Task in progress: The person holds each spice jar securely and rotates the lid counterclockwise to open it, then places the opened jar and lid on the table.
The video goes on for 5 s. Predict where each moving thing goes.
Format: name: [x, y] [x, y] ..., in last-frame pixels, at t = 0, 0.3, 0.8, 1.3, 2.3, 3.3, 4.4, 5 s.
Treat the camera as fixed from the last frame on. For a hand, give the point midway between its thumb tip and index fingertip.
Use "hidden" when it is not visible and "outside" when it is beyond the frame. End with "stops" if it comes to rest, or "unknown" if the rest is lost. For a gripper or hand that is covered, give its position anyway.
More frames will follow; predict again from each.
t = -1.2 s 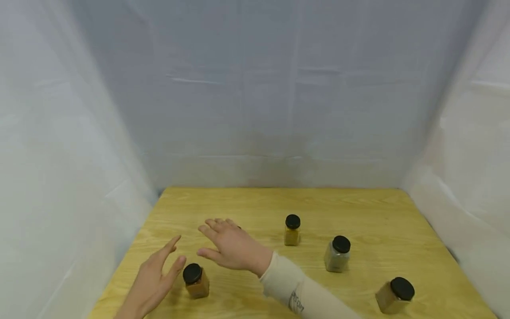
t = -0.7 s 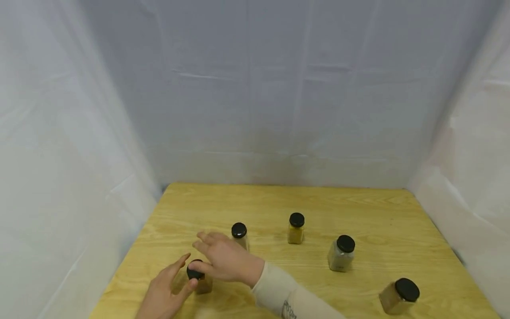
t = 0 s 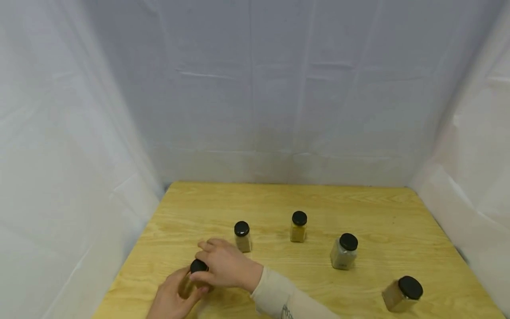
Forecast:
right hand: [189, 263] [191, 265] [191, 264] [199, 264] [199, 267] [198, 267] [191, 267] [196, 265]

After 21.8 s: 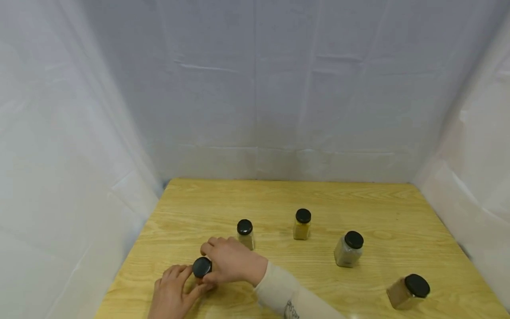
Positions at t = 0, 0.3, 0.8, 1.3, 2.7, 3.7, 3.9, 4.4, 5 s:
black lid of the brown spice jar: [202, 267] [203, 267] [202, 268] [205, 263] [224, 307] stops
left hand: [198, 271] [197, 271] [196, 272] [199, 271] [200, 270] [214, 234] [230, 226] [238, 230] [236, 232]
right hand: [199, 265] [198, 267] [194, 269] [197, 263] [214, 302] [236, 238] [239, 221] [240, 225] [237, 226]

